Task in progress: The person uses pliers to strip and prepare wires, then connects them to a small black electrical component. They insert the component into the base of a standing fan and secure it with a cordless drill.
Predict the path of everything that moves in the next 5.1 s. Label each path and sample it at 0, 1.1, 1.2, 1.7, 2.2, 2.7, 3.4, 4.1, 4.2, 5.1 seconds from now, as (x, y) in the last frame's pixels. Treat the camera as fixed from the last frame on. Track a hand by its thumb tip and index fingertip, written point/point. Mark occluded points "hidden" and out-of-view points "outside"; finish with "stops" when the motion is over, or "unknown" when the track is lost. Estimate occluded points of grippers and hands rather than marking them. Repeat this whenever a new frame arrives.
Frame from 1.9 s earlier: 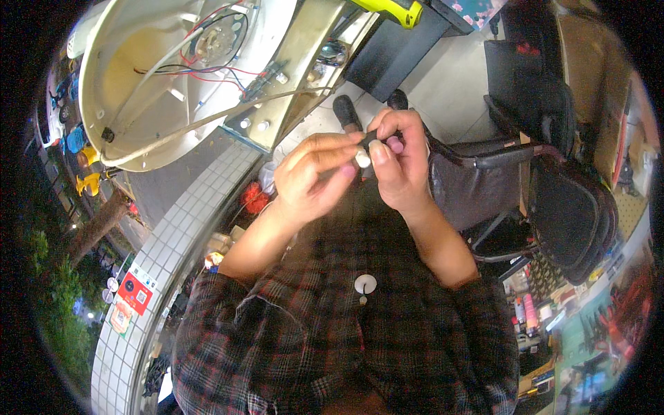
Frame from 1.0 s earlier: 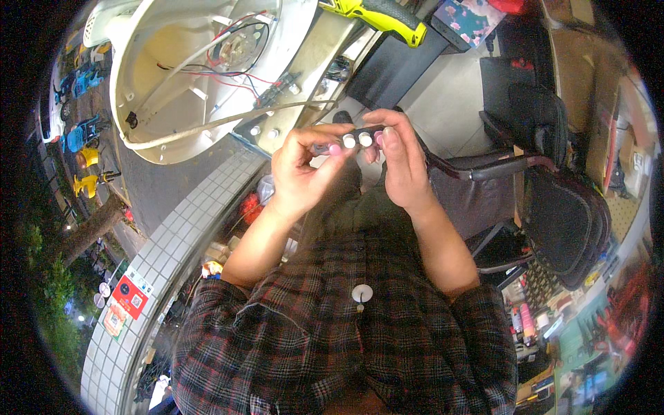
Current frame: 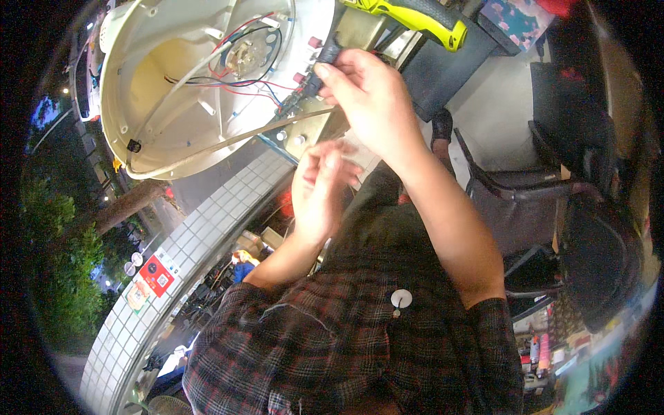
black push-button switch block: (320, 71) (279, 48) (279, 48) (281, 51) (282, 52) (277, 52) (274, 51) (274, 48) stops
left hand: (330, 153)/(335, 140) (344, 181)/(343, 167) (345, 181)/(343, 167) (330, 142)/(300, 104) (327, 116)/(286, 81) (323, 123)/(284, 86) (322, 120)/(267, 83) (319, 127)/(260, 89) (319, 128)/(256, 91) (316, 122)/(254, 86)
right hand: (322, 70)/(325, 74) (277, 55)/(285, 57) (278, 55)/(285, 58) (283, 54)/(289, 56) (283, 52)/(295, 50) (282, 52)/(292, 52) (276, 53)/(288, 54) (285, 57)/(290, 53) (287, 58)/(291, 52) (273, 46)/(290, 51)

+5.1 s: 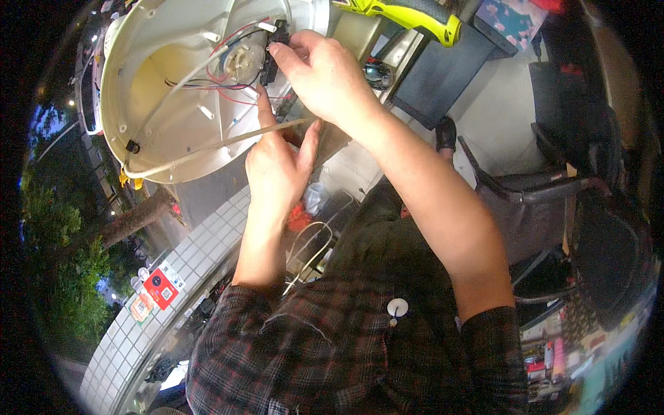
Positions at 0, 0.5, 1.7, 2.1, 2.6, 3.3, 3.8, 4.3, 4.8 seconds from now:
left hand: (317, 129)/(254, 94) (311, 129)/(254, 91) (315, 129)/(256, 91) (314, 132)/(256, 91) (311, 133)/(258, 90) (315, 137)/(260, 93) (309, 141)/(258, 97) (308, 165)/(281, 131) (380, 216)/(375, 194)
right hand: (271, 52)/(289, 59) (271, 51)/(285, 54) (280, 53)/(286, 48) (280, 54)/(288, 48) (285, 57)/(290, 55) (283, 64)/(290, 63) (278, 64)/(288, 64) (416, 52)/(430, 20) (433, 7)/(435, 12)

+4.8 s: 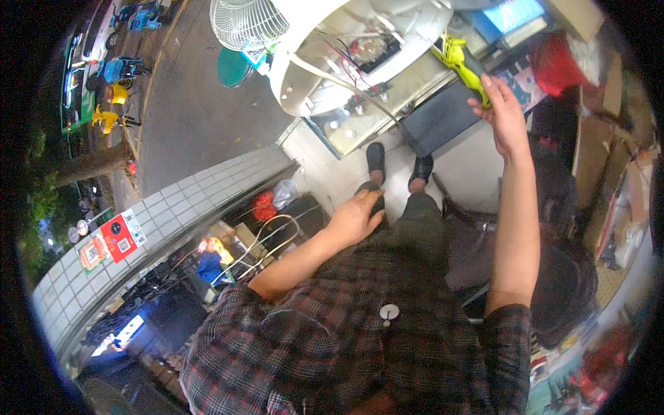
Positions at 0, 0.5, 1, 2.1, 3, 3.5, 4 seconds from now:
yellow-green cordless drill: (460, 62) (468, 68) (468, 80) (506, 176) (467, 222) (484, 210) (483, 202)
left hand: (380, 211)/(380, 192) (325, 251)/(323, 248) (335, 231)/(329, 226) (449, 125)/(449, 119) (429, 96)/(434, 97) (377, 50)/(383, 50) (370, 43)/(382, 39)
right hand: (486, 79)/(479, 78) (483, 85)/(476, 80) (488, 102)/(478, 95) (519, 211)/(515, 194) (474, 254)/(468, 220) (484, 245)/(492, 203) (483, 239)/(493, 194)

